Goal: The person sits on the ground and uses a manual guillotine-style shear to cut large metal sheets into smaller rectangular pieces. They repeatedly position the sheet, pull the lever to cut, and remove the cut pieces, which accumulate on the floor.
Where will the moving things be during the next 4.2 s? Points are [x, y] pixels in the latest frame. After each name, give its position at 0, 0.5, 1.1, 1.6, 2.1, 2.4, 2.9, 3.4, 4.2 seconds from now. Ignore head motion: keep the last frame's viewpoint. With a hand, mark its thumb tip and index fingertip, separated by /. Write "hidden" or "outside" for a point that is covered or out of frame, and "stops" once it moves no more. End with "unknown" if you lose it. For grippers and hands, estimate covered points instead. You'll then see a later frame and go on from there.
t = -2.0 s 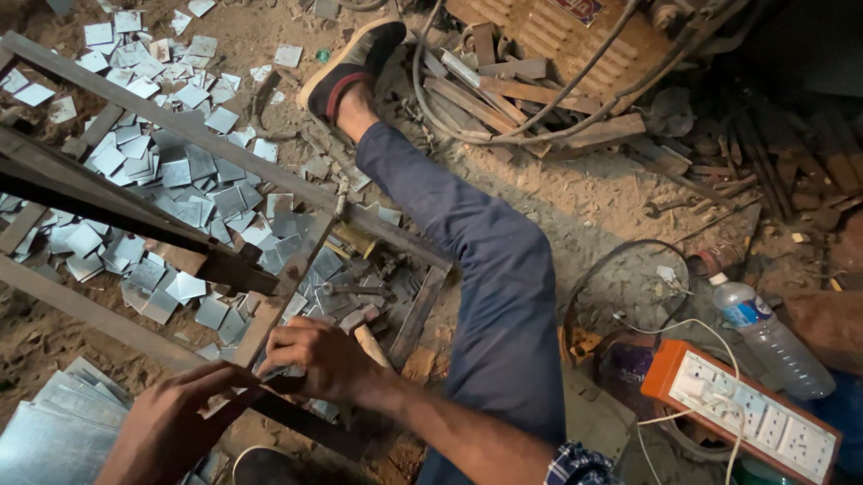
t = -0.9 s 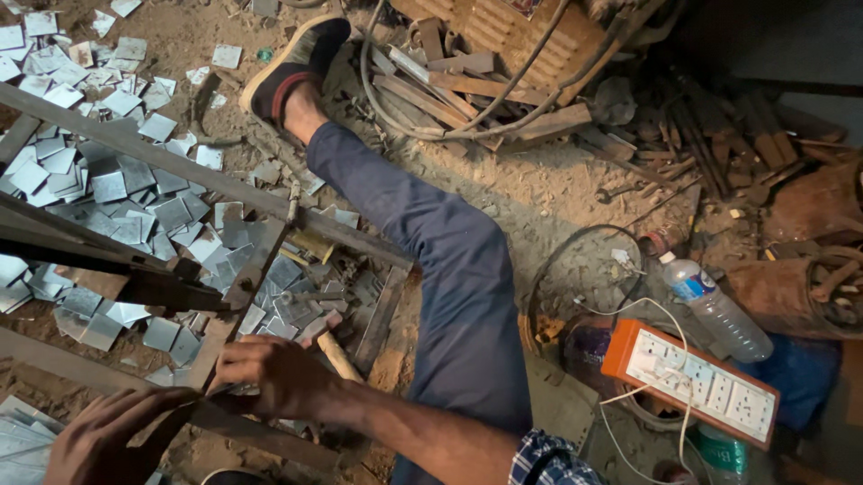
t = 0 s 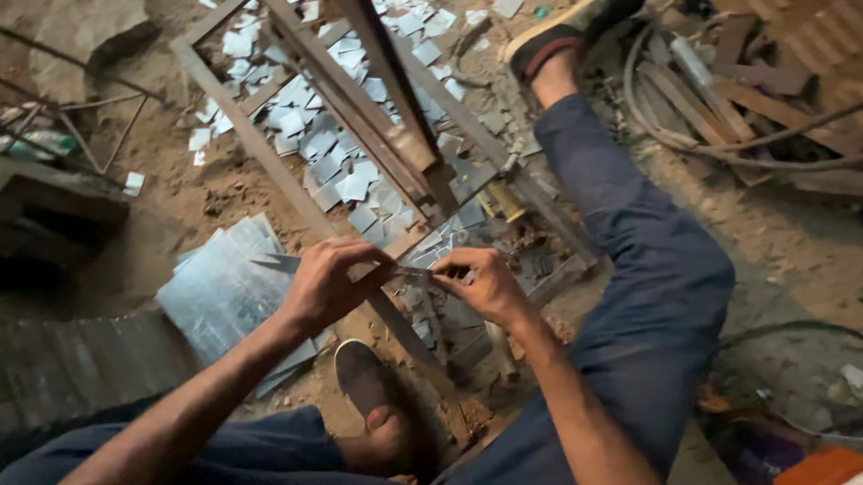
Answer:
notched metal sheet: [364, 269] [359, 268] [363, 259] [361, 257] [361, 258] [360, 259] [351, 264] stops
right hand: [435, 280]/[436, 269] [433, 272]/[438, 263] [432, 273]/[436, 261] [430, 268]/[438, 259] [432, 267]/[435, 240] [434, 267]/[435, 260] [425, 276]/[427, 266] [427, 271]/[421, 267] [420, 269]/[418, 266]

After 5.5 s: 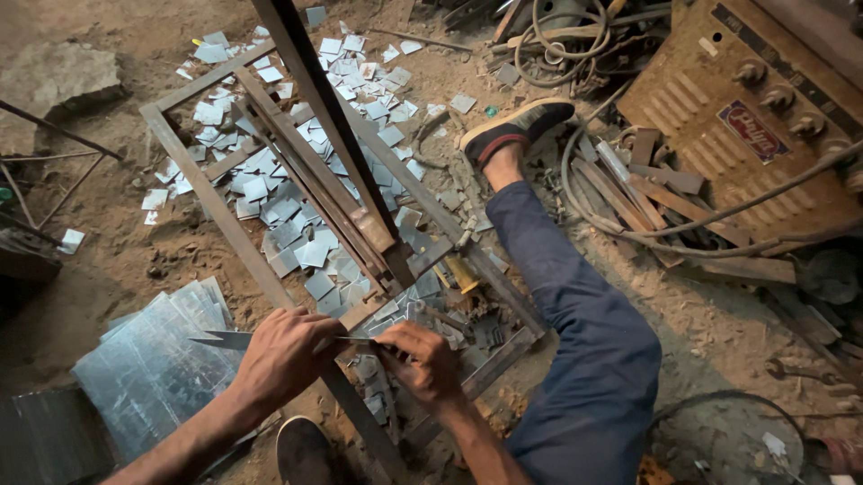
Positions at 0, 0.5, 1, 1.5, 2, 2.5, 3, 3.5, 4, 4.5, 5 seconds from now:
notched metal sheet: [297, 342] [298, 340] [298, 340] [298, 339] [312, 330] [312, 326] [301, 337] [298, 337] [298, 337] [296, 316] [333, 376]
left hand: [348, 347]/[346, 336] [344, 349]/[338, 343] [344, 351]/[339, 343] [343, 347]/[340, 344] [347, 340]/[337, 338] [348, 334]/[337, 334] [344, 347]/[330, 342] [345, 346]/[339, 337] [342, 349]/[334, 343] [334, 343]/[333, 322] [282, 380]/[256, 395]
right hand: [375, 347]/[372, 343] [374, 349]/[375, 343] [370, 350]/[369, 343] [373, 350]/[382, 350] [385, 346]/[388, 333] [385, 344]/[387, 332] [375, 349]/[379, 342] [371, 350]/[378, 342] [371, 353]/[373, 343] [350, 356]/[356, 332] [465, 291]/[467, 272]

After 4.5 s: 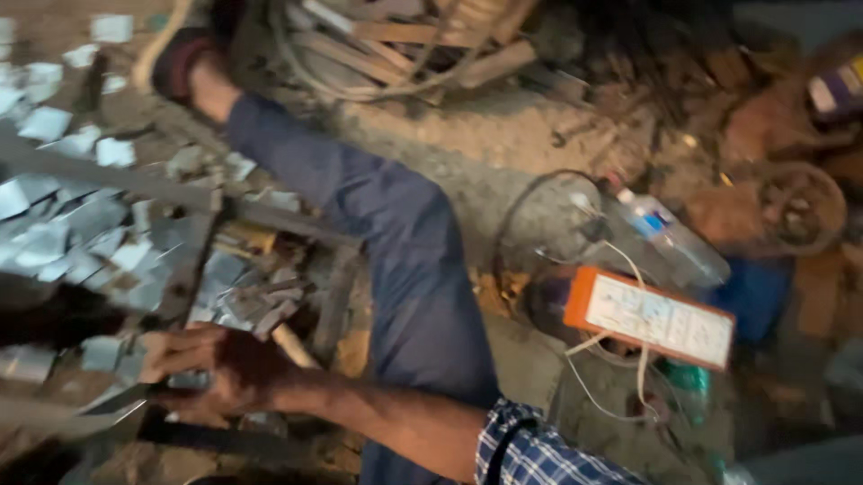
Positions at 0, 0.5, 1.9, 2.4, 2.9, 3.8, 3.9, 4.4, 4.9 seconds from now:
notched metal sheet: [67, 418] [182, 428] outside outside outside outside outside outside hidden
left hand: [147, 405]/[129, 386] outside outside outside outside outside outside outside outside
right hand: [166, 408]/[159, 378] [240, 259]/[236, 235] unknown

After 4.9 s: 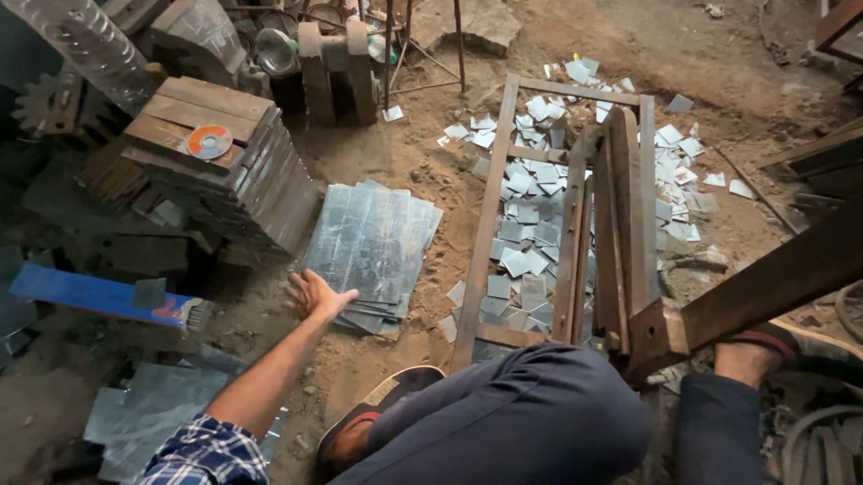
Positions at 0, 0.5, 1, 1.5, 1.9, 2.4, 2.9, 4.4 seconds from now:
rectangular metal sheet: [367, 245] [367, 245] [367, 245] [367, 245] [367, 245] [358, 263] [381, 259] [514, 130]
wooden-handled hammer: hidden hidden hidden hidden hidden hidden [523, 484] [567, 422]
left hand: [356, 295]/[303, 270] [374, 293]/[346, 253] [373, 304]/[355, 261] [371, 315]/[356, 269] [350, 306]/[320, 279] [315, 294]/[320, 302] [349, 253]/[354, 257] [490, 158]/[501, 151]
right hand: [743, 294]/[760, 294] [732, 297]/[740, 297] [737, 306]/[744, 295] [702, 332]/[725, 322] [568, 439]/[593, 427] [557, 446]/[583, 423] [593, 417]/[593, 411] [561, 432]/[551, 434]

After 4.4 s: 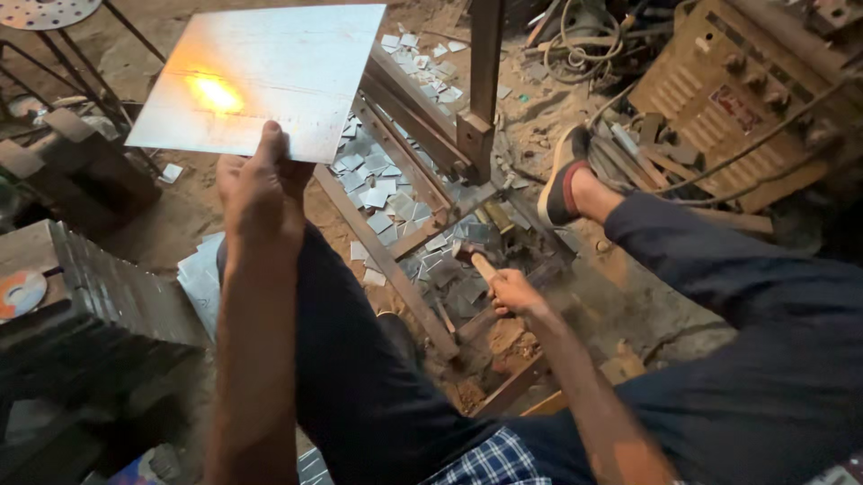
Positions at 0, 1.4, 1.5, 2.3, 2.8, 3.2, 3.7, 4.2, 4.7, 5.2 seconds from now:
rectangular metal sheet: [263, 81] [356, 240] [374, 239] [391, 246] [387, 237] [365, 198] [393, 276] [410, 235] [388, 204] [404, 205]
wooden-handled hammer: [483, 267] hidden hidden hidden [549, 198] [549, 198] [549, 198] [549, 198] hidden hidden
long steel shear lever: [485, 54] [485, 54] [485, 54] [485, 54] [485, 54] [485, 54] [485, 54] [485, 54] outside outside
left hand: [269, 125]/[272, 116] [285, 322]/[267, 311] [316, 322]/[311, 305] [354, 352]/[349, 317] [314, 305]/[315, 269] [339, 314]/[327, 297] [368, 315]/[363, 311] [383, 251]/[368, 250] [363, 214]/[357, 212] [382, 220]/[368, 214]
right hand: [485, 275]/[482, 283] [539, 179]/[522, 195] [537, 184]/[514, 196] [432, 222]/[427, 214] [437, 203]/[405, 176] [436, 203]/[438, 202] [442, 261]/[432, 253] [581, 114]/[562, 140] [510, 33]/[476, 81] [519, 33]/[490, 87]

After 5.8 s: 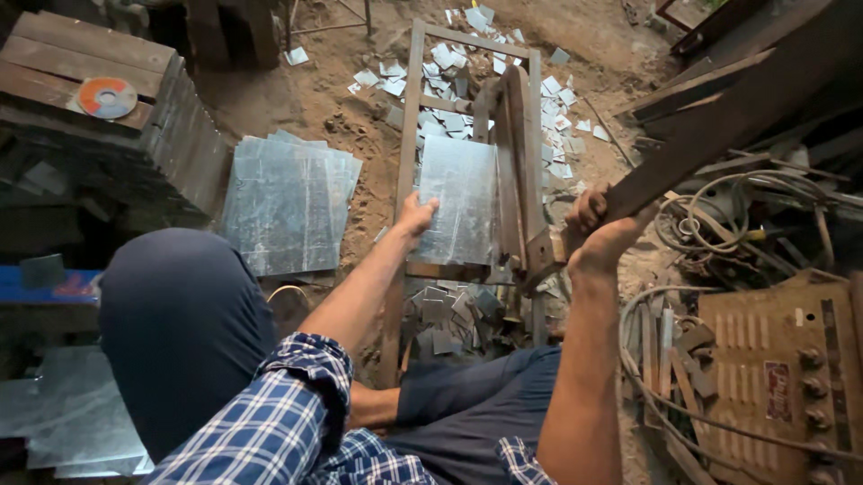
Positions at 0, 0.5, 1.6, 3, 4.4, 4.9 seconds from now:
long steel shear lever: [721, 119] [736, 108] [738, 106] [643, 190] [662, 171] [666, 169]
right hand: [666, 193]/[606, 208] [665, 194]/[603, 208] [671, 196]/[603, 210] [654, 182]/[597, 184] [650, 175]/[595, 180] [654, 175]/[600, 183]

